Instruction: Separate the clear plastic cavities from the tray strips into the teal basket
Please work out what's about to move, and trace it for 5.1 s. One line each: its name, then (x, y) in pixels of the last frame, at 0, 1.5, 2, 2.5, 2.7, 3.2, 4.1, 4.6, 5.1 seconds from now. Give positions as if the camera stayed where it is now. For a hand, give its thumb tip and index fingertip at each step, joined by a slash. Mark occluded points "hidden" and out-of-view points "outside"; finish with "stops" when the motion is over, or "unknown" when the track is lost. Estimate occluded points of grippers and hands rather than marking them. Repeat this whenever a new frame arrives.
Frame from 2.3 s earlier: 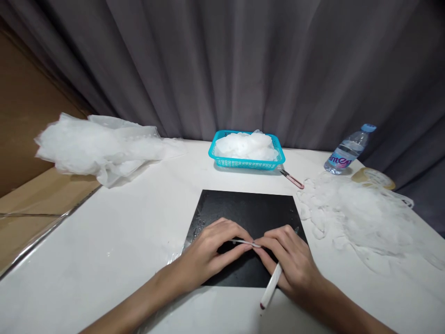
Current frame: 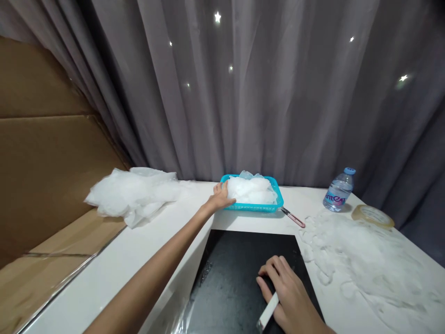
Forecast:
white pen-shaped cutting tool: (268, 312) (266, 199) (265, 199) (265, 199) (264, 200) (264, 200) (268, 196) (261, 221) (261, 209)
teal plastic basket: (252, 194) (245, 207) (243, 208) (243, 208) (244, 209) (244, 209) (245, 208) (250, 199) (247, 194)
left hand: (233, 195)/(230, 189) (237, 197)/(236, 182) (228, 191)/(226, 187) (227, 193)/(225, 186) (230, 195)/(227, 188) (244, 188)/(244, 184) (242, 206)/(238, 192) (236, 187)/(235, 181) (176, 196)/(165, 191)
right hand: (264, 275)/(262, 280) (255, 192)/(263, 188) (261, 190)/(265, 194) (259, 192)/(264, 189) (259, 192)/(261, 189) (259, 192)/(261, 191) (260, 187)/(265, 188) (251, 211)/(259, 210) (258, 202)/(262, 202)

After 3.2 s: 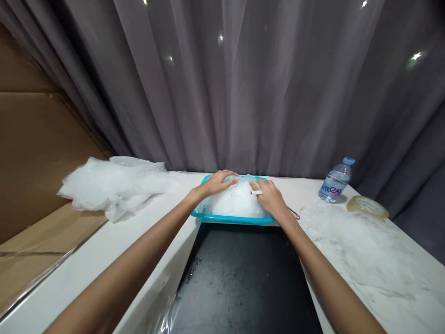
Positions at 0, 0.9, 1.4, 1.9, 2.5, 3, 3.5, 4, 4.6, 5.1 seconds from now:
white pen-shaped cutting tool: (257, 192) (261, 188) (253, 215) (254, 201) (253, 203) (249, 213) hidden hidden (240, 210) (260, 202)
teal plastic basket: (235, 202) (237, 202) (244, 192) (241, 187) stops
clear plastic tray strip: hidden hidden hidden hidden hidden (122, 182) (188, 249) (197, 250) (213, 253) (215, 255)
left hand: (236, 180)/(237, 175) (234, 199)/(230, 185) (227, 179)/(226, 172) (162, 188)/(150, 183) (131, 185)/(128, 179) (125, 161)/(127, 161) unknown
right hand: (251, 184)/(254, 183) (253, 179)/(259, 180) (243, 204)/(251, 203) (251, 195)/(255, 195) (246, 194)/(254, 188) (242, 199)/(247, 197) (211, 209)/(211, 208) (213, 214)/(214, 204) (234, 205)/(234, 215) (239, 201)/(249, 214)

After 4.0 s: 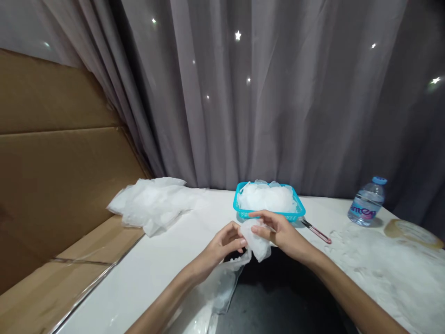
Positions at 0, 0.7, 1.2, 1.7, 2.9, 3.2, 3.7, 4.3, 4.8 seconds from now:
white pen-shaped cutting tool: hidden (275, 225) (300, 217) (291, 222) (283, 246) (282, 245) (311, 263) (310, 280) (305, 276)
clear plastic tray strip: (233, 264) (248, 270) (252, 272) (313, 299) (295, 331) stops
left hand: (248, 239)/(243, 239) (259, 260)/(251, 260) (261, 271)/(257, 273) outside unknown
right hand: (251, 228)/(248, 218) (269, 220)/(269, 230) (279, 215)/(288, 229) (279, 214)/(287, 222) (276, 250)/(282, 249) (276, 251)/(282, 248) (299, 243)/(277, 249) (279, 274)/(279, 275) (277, 279)/(278, 279)

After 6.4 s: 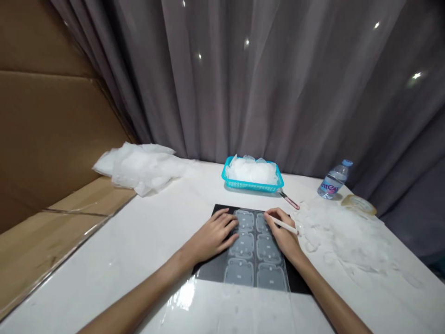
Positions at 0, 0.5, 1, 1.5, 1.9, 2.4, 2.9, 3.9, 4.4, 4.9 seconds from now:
white pen-shaped cutting tool: (282, 224) (274, 232) (274, 232) (271, 237) (271, 226) (270, 231) (268, 237) (288, 186) (279, 197) (264, 222)
clear plastic tray strip: (255, 262) (255, 262) (255, 262) (255, 262) (255, 262) (255, 262) (255, 262) (256, 255) (255, 251) (255, 251)
clear plastic cavity: (244, 221) (244, 221) (244, 221) (244, 221) (244, 221) (244, 221) (244, 221) (269, 181) (246, 209) (235, 206)
left hand: (238, 234)/(240, 226) (238, 233)/(241, 225) (239, 232)/(240, 225) (239, 230)/(239, 222) (245, 236)/(247, 216) (246, 236)/(247, 219) (247, 236)/(247, 218) (245, 234)/(240, 206) (250, 217)/(247, 207) (245, 210)/(239, 205)
right hand: (266, 213)/(266, 217) (258, 222)/(255, 222) (258, 223)/(254, 222) (253, 228)/(252, 230) (250, 227)/(250, 229) (249, 230)/(250, 233) (251, 231)/(250, 235) (278, 176)/(271, 178) (257, 199)/(250, 203) (256, 204)/(244, 199)

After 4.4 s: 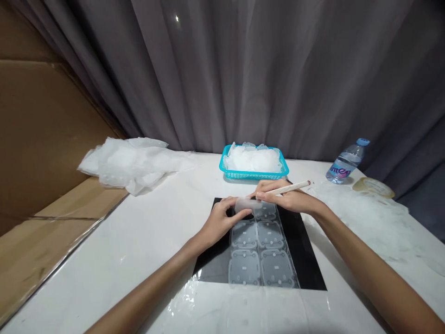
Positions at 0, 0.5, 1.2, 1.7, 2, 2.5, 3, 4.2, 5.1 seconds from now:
white pen-shaped cutting tool: (285, 189) (269, 218) (260, 218) (260, 228) (259, 230) (266, 210) (265, 221) (269, 204) (275, 202)
clear plastic cavity: (247, 204) (235, 200) (236, 207) (238, 214) (236, 217) (226, 214) (235, 217) (244, 216) (246, 214)
left hand: (252, 213)/(248, 201) (246, 206)/(239, 200) (246, 208)/(239, 207) (247, 216)/(239, 214) (246, 218)/(237, 218) (233, 215)/(227, 216) (236, 214)/(236, 216) (237, 214)/(244, 210) (240, 214)/(245, 213)
right hand: (259, 193)/(251, 197) (259, 198)/(244, 193) (241, 226)/(251, 227) (245, 229)/(253, 229) (246, 229)/(253, 230) (262, 209)/(259, 207) (244, 217)/(247, 217) (254, 207)/(255, 210) (251, 201)/(256, 208)

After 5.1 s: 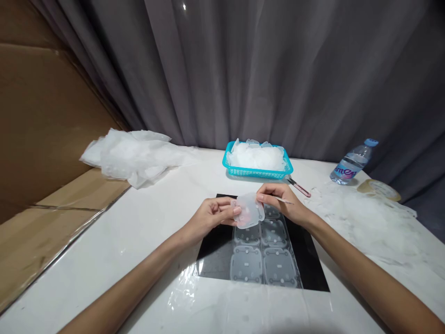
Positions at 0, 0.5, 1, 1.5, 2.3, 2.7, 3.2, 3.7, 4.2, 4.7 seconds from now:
white pen-shaped cutting tool: (280, 199) (273, 189) (261, 201) (294, 194) (302, 212) (303, 219) (307, 231) (301, 234) (306, 244) (306, 260)
clear plastic tray strip: (263, 250) (263, 250) (263, 250) (263, 250) (264, 247) (259, 263) (255, 264) stops
clear plastic cavity: (248, 211) (244, 207) (233, 147) hidden hidden hidden hidden hidden hidden hidden
left hand: (243, 210)/(248, 209) (242, 206)/(243, 206) (237, 149)/(233, 141) (257, 201)/(257, 198) (268, 234)/(257, 210) (262, 265)/(256, 216) (275, 243)/(265, 213) (273, 242)/(270, 210) (272, 244)/(270, 209) (271, 244)/(267, 201)
right hand: (255, 196)/(259, 204) (266, 178)/(265, 193) (259, 191)/(263, 197) (283, 178)/(273, 188) (275, 215)/(278, 217) (276, 229)/(278, 228) (277, 234)/(278, 234) (273, 235)/(275, 235) (279, 237)/(279, 242) (273, 229)/(265, 225)

